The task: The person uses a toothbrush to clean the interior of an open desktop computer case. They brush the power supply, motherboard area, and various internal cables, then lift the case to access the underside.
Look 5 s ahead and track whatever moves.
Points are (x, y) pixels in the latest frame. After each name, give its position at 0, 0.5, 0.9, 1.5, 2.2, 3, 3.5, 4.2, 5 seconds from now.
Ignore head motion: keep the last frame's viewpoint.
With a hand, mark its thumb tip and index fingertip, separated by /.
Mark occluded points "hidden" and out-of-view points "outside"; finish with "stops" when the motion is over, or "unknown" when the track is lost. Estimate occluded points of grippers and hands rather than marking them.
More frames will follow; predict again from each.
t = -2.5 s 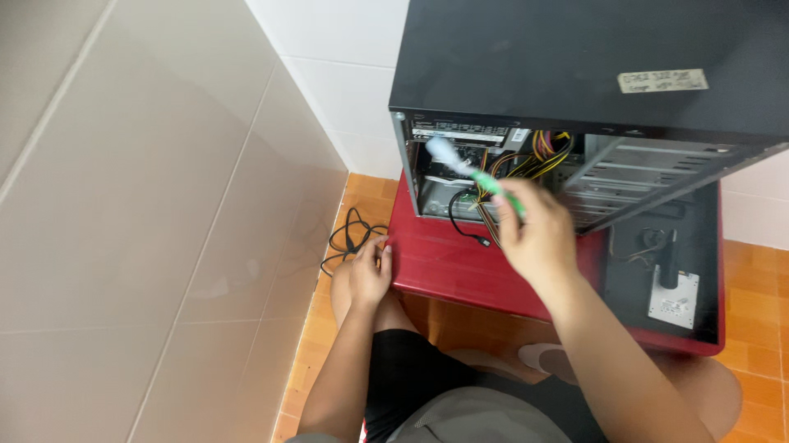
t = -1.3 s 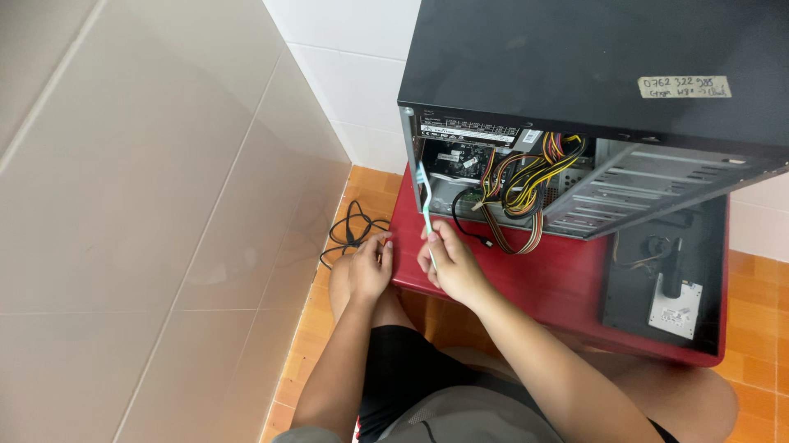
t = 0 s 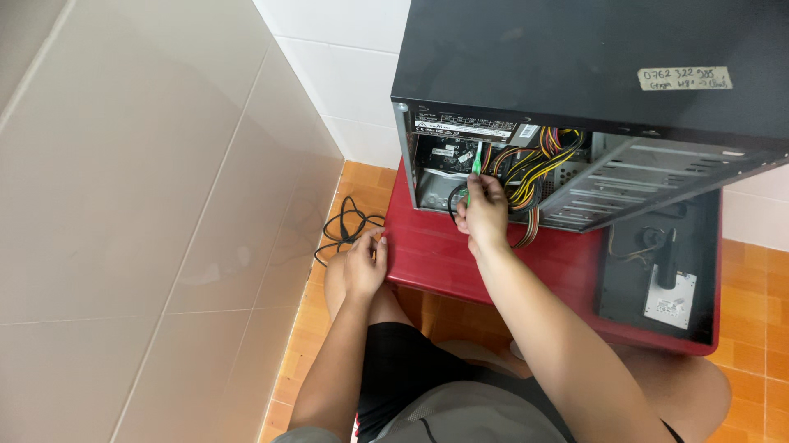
green and white toothbrush: (476, 170) (474, 168) (465, 162) (463, 156) (452, 168) (453, 168) (442, 152) (475, 169) (489, 165)
right hand: (473, 174)/(470, 178) (470, 175)/(463, 184) (467, 173)/(459, 182) (463, 175)/(455, 175) (457, 187)/(441, 188) (459, 182)/(444, 195) (449, 169)/(437, 183) (477, 197)/(467, 199) (490, 188)/(470, 195)

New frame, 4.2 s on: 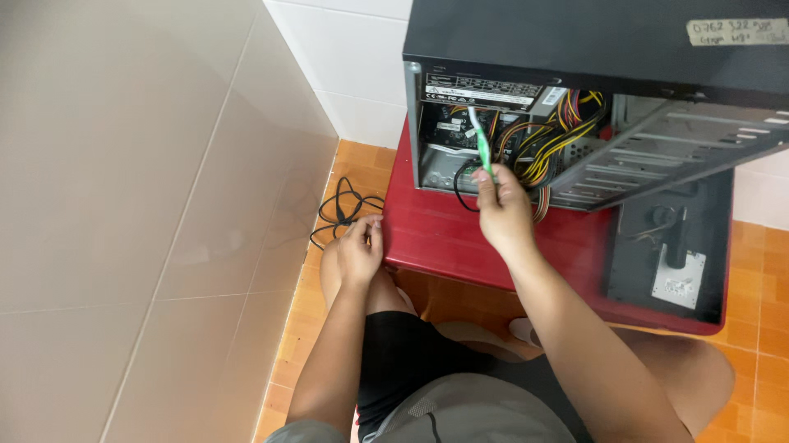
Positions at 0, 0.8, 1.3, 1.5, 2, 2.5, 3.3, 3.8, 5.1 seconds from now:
green and white toothbrush: (482, 145) (498, 141) (498, 136) (491, 152) (482, 151) (480, 153) (500, 174) (497, 197) (501, 231)
left hand: (375, 223)/(382, 219) (378, 223)/(385, 218) (379, 224)/(385, 220) (380, 223)/(387, 219) (380, 223)/(386, 219) (378, 223)/(385, 219) (456, 194)/(464, 181) (481, 179)/(477, 176) (452, 173)/(457, 157)
right hand: (484, 175)/(473, 177) (498, 166)/(476, 173) (500, 162)/(476, 172) (492, 181)/(468, 196) (481, 178)/(474, 190) (479, 180)/(468, 195) (500, 199)/(485, 211) (498, 218)/(485, 229) (510, 261)/(493, 263)

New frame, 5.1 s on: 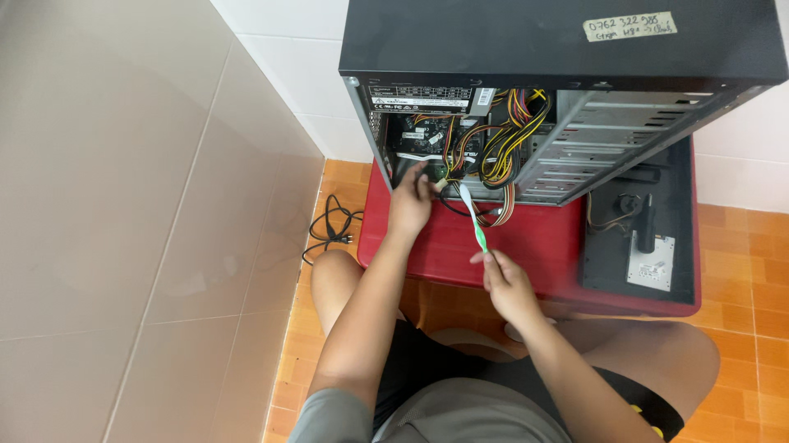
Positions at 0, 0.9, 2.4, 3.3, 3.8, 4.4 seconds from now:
green and white toothbrush: (477, 230) (477, 264) (466, 245) (470, 245) (462, 246) (480, 255)
small green circuit board with ribbon cable: (439, 174) (423, 187) (425, 214) (428, 213) (429, 213) (436, 219)
left hand: (423, 179)/(428, 163) (417, 197)/(410, 197) (414, 222)/(434, 216) (415, 228)/(430, 209) (418, 229)/(429, 211) (443, 240)/(437, 205)
right hand: (488, 258)/(473, 262) (489, 292)/(470, 295) (482, 276)/(467, 270) (481, 276)/(465, 269) (478, 276)/(464, 270) (497, 282)/(475, 282)

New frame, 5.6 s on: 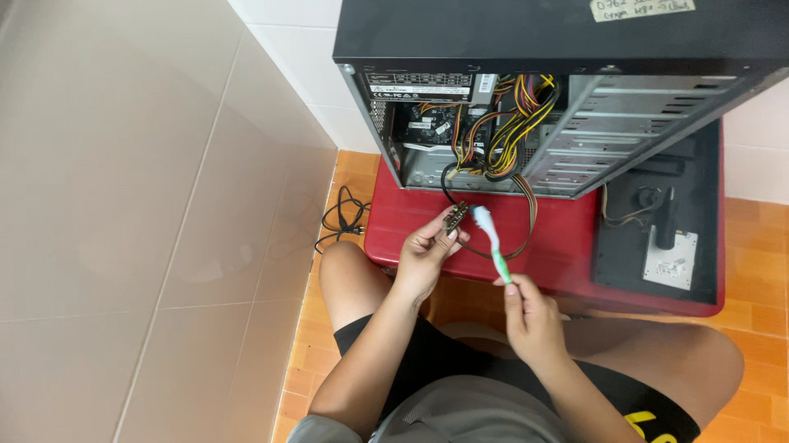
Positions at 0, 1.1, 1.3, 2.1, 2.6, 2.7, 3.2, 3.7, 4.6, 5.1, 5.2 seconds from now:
green and white toothbrush: (498, 258) (532, 254) (525, 263) (520, 276) (531, 280) (539, 280) (545, 288) (555, 297) (528, 284) (534, 273) (547, 258)
small green circuit board with ribbon cable: (455, 218) (426, 231) (436, 231) hidden hidden hidden hidden (436, 223) stops
thick multicolored power cable bundle with white connector: (498, 174) (498, 174) (498, 174) (506, 176) (521, 187) (528, 188) (549, 192) (524, 202) (521, 215) stops
left hand: (455, 233)/(453, 208) (433, 237)/(423, 209) (447, 240)/(436, 210) (488, 182)/(487, 177) (478, 223)/(484, 227) (481, 226)/(485, 211) (506, 204)/(509, 184) (459, 237)/(484, 224) (491, 267)/(486, 253) stops
right hand: (510, 289)/(498, 285) (542, 284)/(524, 284) (536, 292)/(518, 292) (531, 306)/(512, 306) (539, 308)/(521, 304) (545, 306)/(527, 301) (549, 311)/(535, 305) (565, 314)/(548, 306) (551, 304)/(544, 293) (552, 288)/(548, 284) (564, 279)/(559, 272)

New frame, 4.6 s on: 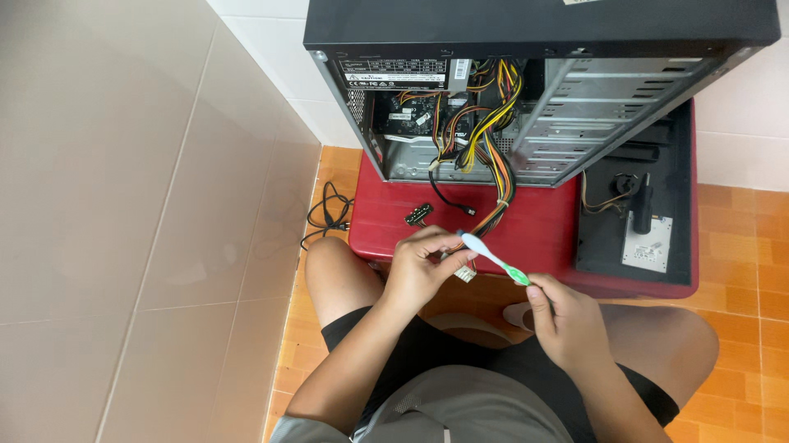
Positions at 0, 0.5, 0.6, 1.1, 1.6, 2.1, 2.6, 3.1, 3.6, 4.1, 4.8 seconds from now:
green and white toothbrush: (512, 272) (516, 261) (529, 245) (539, 240) (533, 224) (540, 201) (545, 188) (555, 193) (519, 213) (511, 234) (536, 268)
thick multicolored power cable bundle with white connector: (502, 203) (505, 203) (501, 202) (504, 195) (489, 195) (485, 196) (489, 192) (466, 188) (437, 177) (461, 181) (439, 158)
left hand: (474, 256)/(469, 242) (473, 254)/(468, 238) (473, 254)/(469, 240) (467, 249)/(463, 235) (448, 242)/(446, 230) (446, 239)/(445, 228) (453, 238)/(453, 227) (422, 224)/(425, 218) (390, 201)/(402, 194) (445, 205)/(423, 189) (473, 177)/(473, 126)
right hand: (534, 291)/(527, 280) (534, 275)/(530, 271) (546, 265)/(541, 259) (552, 258)/(546, 253) (552, 243)/(546, 241) (555, 218)/(554, 211) (556, 207)/(554, 199) (567, 211)/(559, 207) (525, 234)/(514, 239) (519, 256)/(503, 264) (539, 285)/(521, 291)

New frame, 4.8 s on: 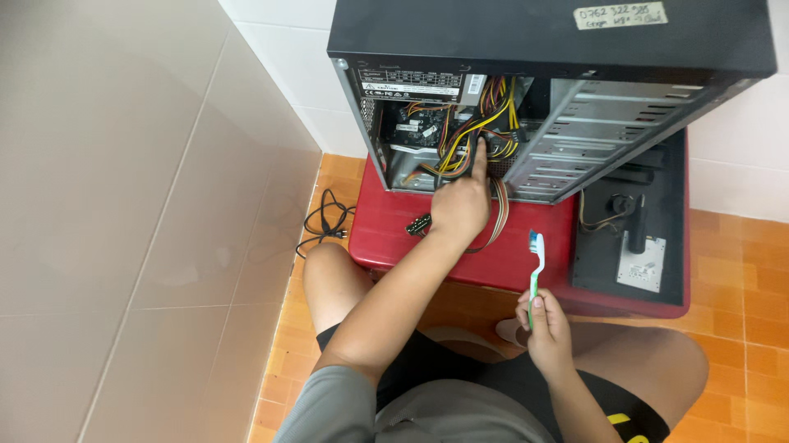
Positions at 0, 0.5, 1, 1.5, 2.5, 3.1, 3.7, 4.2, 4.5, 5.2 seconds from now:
green and white toothbrush: (534, 282) (523, 279) (520, 280) (529, 266) (558, 237) (572, 243) (549, 301) (559, 289) (548, 290) (525, 301)
yellow and black power cable with white connectors: (504, 148) (506, 157) (503, 164) (486, 168) (476, 237) (485, 249) (509, 249) (505, 252) (498, 253) (483, 234)
left hand: (475, 190)/(478, 141) (482, 170)/(482, 158) (483, 173)/(480, 163) (453, 192)/(459, 185) (442, 237)/(457, 227) (482, 259)/(485, 248) (494, 257)/(501, 248) (488, 255)/(492, 246) (481, 254)/(487, 247) (476, 246)/(480, 243)
right hand: (537, 299)/(519, 304) (525, 296)/(507, 301) (523, 296)/(505, 302) (532, 283)/(513, 290) (505, 233)/(522, 250) (514, 248)/(536, 263) (550, 310)/(538, 334) (567, 299)/(546, 323) (556, 298)/(539, 323) (531, 310)/(520, 321)

